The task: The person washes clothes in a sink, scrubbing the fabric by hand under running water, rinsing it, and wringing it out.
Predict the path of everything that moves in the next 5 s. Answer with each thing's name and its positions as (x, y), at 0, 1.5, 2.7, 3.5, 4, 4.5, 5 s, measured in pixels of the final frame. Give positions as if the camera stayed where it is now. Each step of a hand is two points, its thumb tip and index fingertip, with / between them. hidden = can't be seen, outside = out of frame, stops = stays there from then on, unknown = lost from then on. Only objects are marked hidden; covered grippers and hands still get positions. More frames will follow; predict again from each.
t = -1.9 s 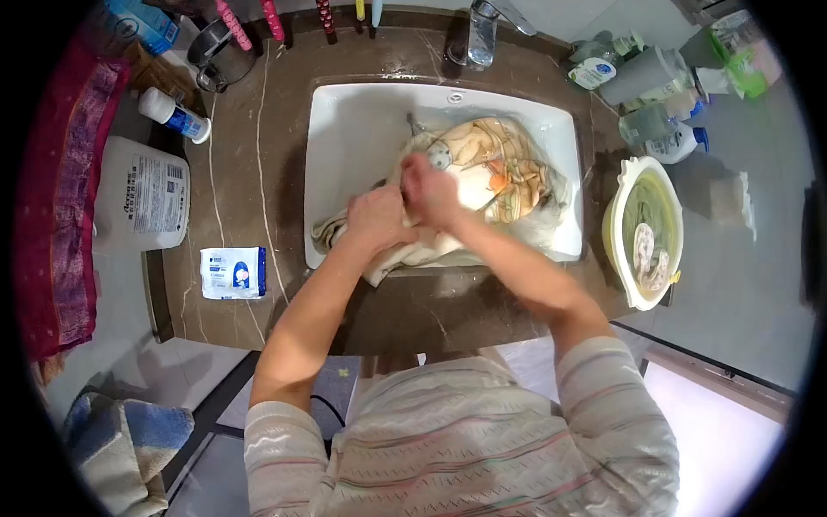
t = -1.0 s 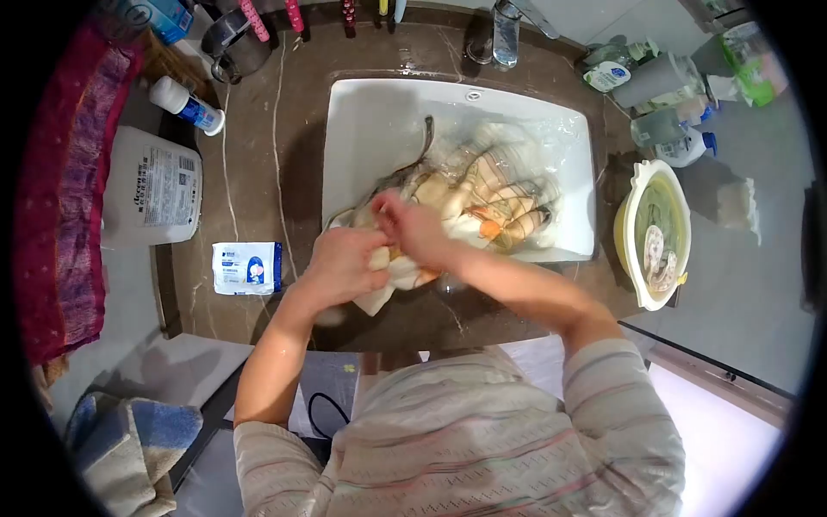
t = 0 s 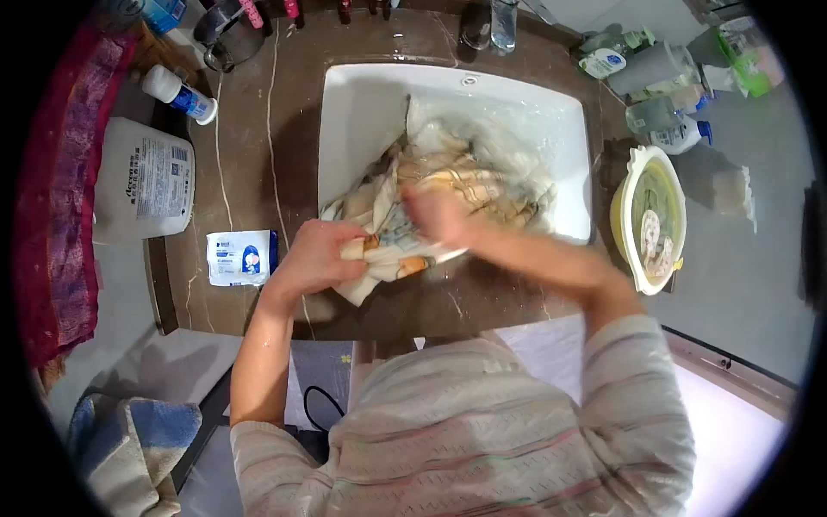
cream patterned garment: (433, 204) (499, 179) (464, 178) (501, 159) (473, 161) (484, 161) (470, 160)
left hand: (360, 267)/(361, 241) (486, 173)/(466, 103) (390, 204)/(398, 187) (450, 201)/(436, 170) (404, 184)/(408, 158) (409, 200)/(405, 175) (393, 201)/(386, 170)
right hand: (429, 208)/(422, 191) (541, 173)/(530, 156) (476, 129)/(468, 109) (474, 152)/(465, 137) (469, 166)/(451, 145) (252, 241)/(255, 240) (317, 165)/(310, 154)

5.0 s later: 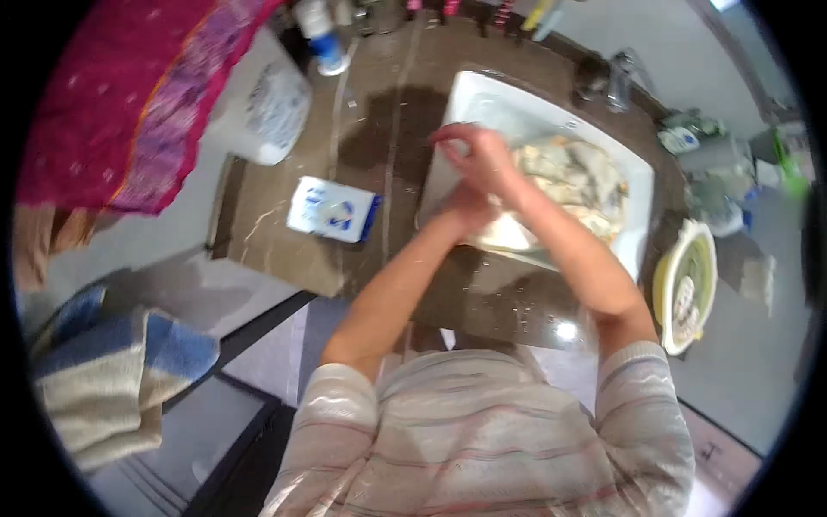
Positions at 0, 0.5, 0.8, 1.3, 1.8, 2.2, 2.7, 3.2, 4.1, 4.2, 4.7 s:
cream patterned garment: (566, 191) (556, 205) (583, 206) (574, 193) (562, 196) (576, 203) (560, 181) (563, 199) (626, 170) (633, 190) (727, 169)
left hand: (492, 205)/(491, 178) (536, 202)/(538, 169) (544, 144)/(550, 151) (569, 189)/(557, 141) (543, 163)/(547, 149) (565, 153)/(554, 154) (491, 206)/(514, 180) (522, 150)/(508, 147) (617, 93)/(616, 72) (649, 149)/(650, 120) unknown
right hand: (447, 149)/(442, 138) (567, 189)/(567, 180) (554, 173)/(556, 178) (591, 176)/(594, 157) (575, 170)/(572, 170) (571, 169)/(572, 168) (525, 234)/(532, 216) (592, 222)/(587, 214) (692, 148)/(683, 142) (670, 132)/(659, 123) (665, 145)/(645, 133)

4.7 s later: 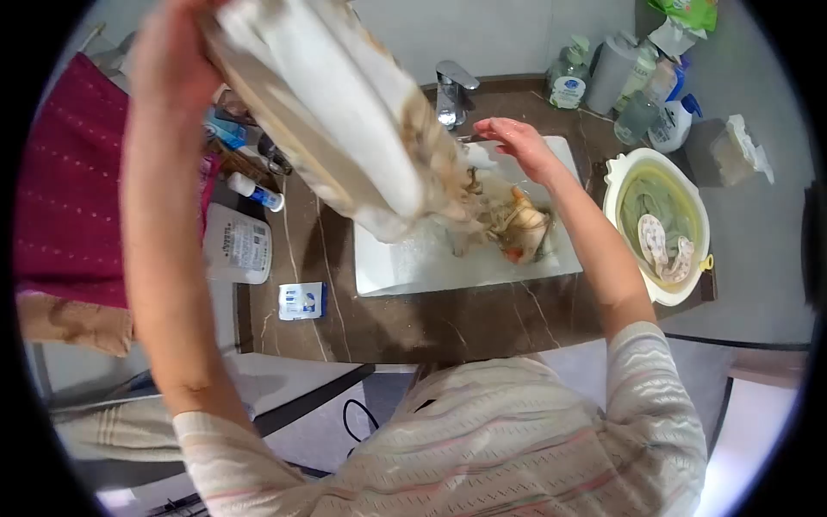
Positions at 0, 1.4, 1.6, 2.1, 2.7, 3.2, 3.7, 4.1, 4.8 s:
cream patterned garment: (375, 142) (457, 212) (468, 213) (468, 212) (436, 219) (448, 199) (424, 276) (475, 198) (488, 201)
left hand: outside (412, 227)/(410, 201) (448, 253)/(448, 229) (422, 237)/(416, 226) (411, 255)/(410, 243) (410, 243)/(414, 238) (390, 210)/(443, 204) (406, 213)/(428, 195) (427, 209)/(460, 192)
right hand: (490, 121)/(477, 125) (494, 217)/(494, 184) (487, 227)/(488, 196) (502, 195)/(482, 160) (464, 206)/(433, 161) (488, 163)/(468, 127) (376, 355)/(343, 300) (546, 121)/(524, 116) (508, 171)/(492, 175)

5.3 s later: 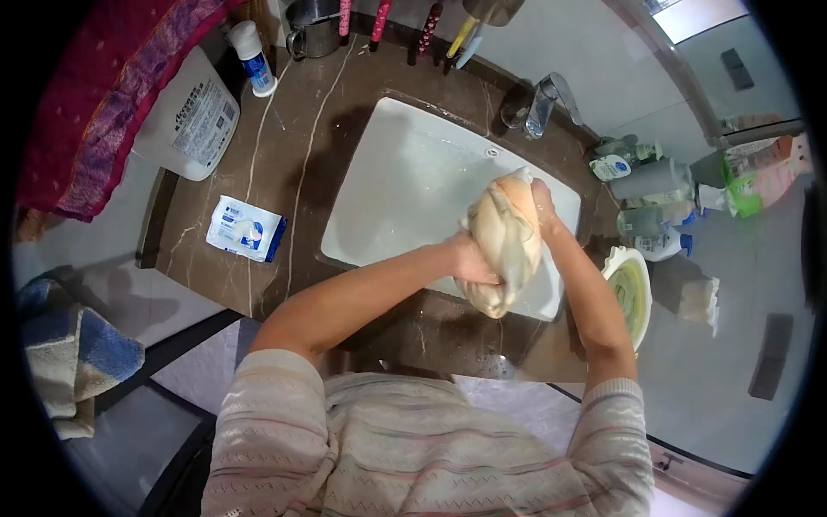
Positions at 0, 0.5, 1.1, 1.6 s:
cream patterned garment: (504, 239) (510, 201) (522, 225) (509, 225)
left hand: (501, 287)/(515, 259) (424, 197)/(469, 208) (536, 271)/(550, 221) (521, 304)/(552, 262)
right hand: (515, 182)/(503, 187) (588, 179)/(583, 162) (520, 199)/(503, 186) (478, 204)/(478, 192)

